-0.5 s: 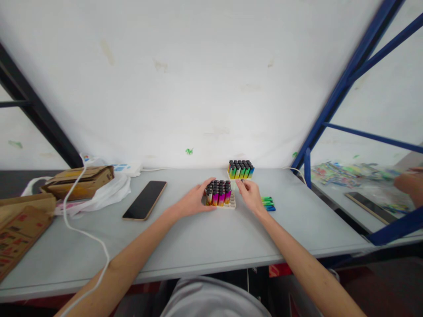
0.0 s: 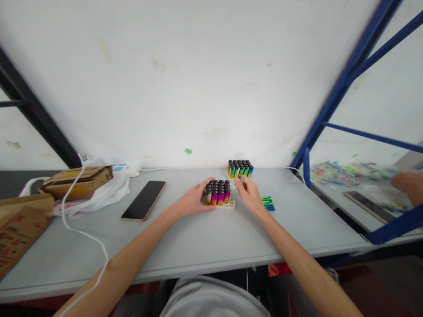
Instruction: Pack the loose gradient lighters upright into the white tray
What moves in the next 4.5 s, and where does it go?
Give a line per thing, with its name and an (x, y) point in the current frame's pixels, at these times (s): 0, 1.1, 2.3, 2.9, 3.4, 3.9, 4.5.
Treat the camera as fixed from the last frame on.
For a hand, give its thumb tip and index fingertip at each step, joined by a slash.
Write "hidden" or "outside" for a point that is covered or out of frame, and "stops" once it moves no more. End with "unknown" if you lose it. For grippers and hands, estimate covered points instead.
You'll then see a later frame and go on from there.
silver-yellow gradient lighter: (243, 184) (227, 198) stops
green-yellow gradient lighter: (266, 198) (266, 198) (261, 196) (252, 171) (241, 185) (241, 185) (238, 180)
right hand: (236, 179)/(239, 188) (226, 201)/(232, 205) (266, 196)/(267, 197) (254, 160)/(250, 164) (231, 179)/(238, 191) (232, 181)/(237, 192) (232, 178)/(233, 184)

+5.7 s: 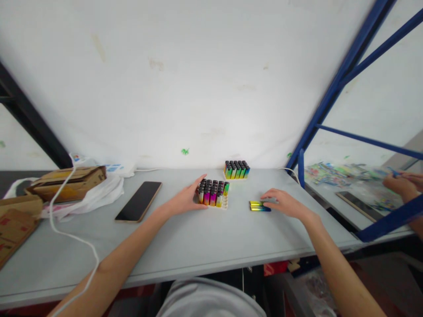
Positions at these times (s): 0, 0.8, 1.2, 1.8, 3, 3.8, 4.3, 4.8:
green-yellow gradient lighter: (258, 203) (239, 178) (240, 183) (240, 187) (226, 191) stops
blue-yellow gradient lighter: (260, 209) (260, 209) (260, 209) (260, 209) (260, 209) (260, 209) (252, 191) (238, 176)
right hand: (263, 202)/(261, 200) (242, 170)/(240, 174) (232, 179)/(236, 188) (231, 183)/(238, 192) (227, 189)/(231, 196) (255, 204)/(255, 201) (253, 191)/(252, 188) (239, 171)/(237, 172)

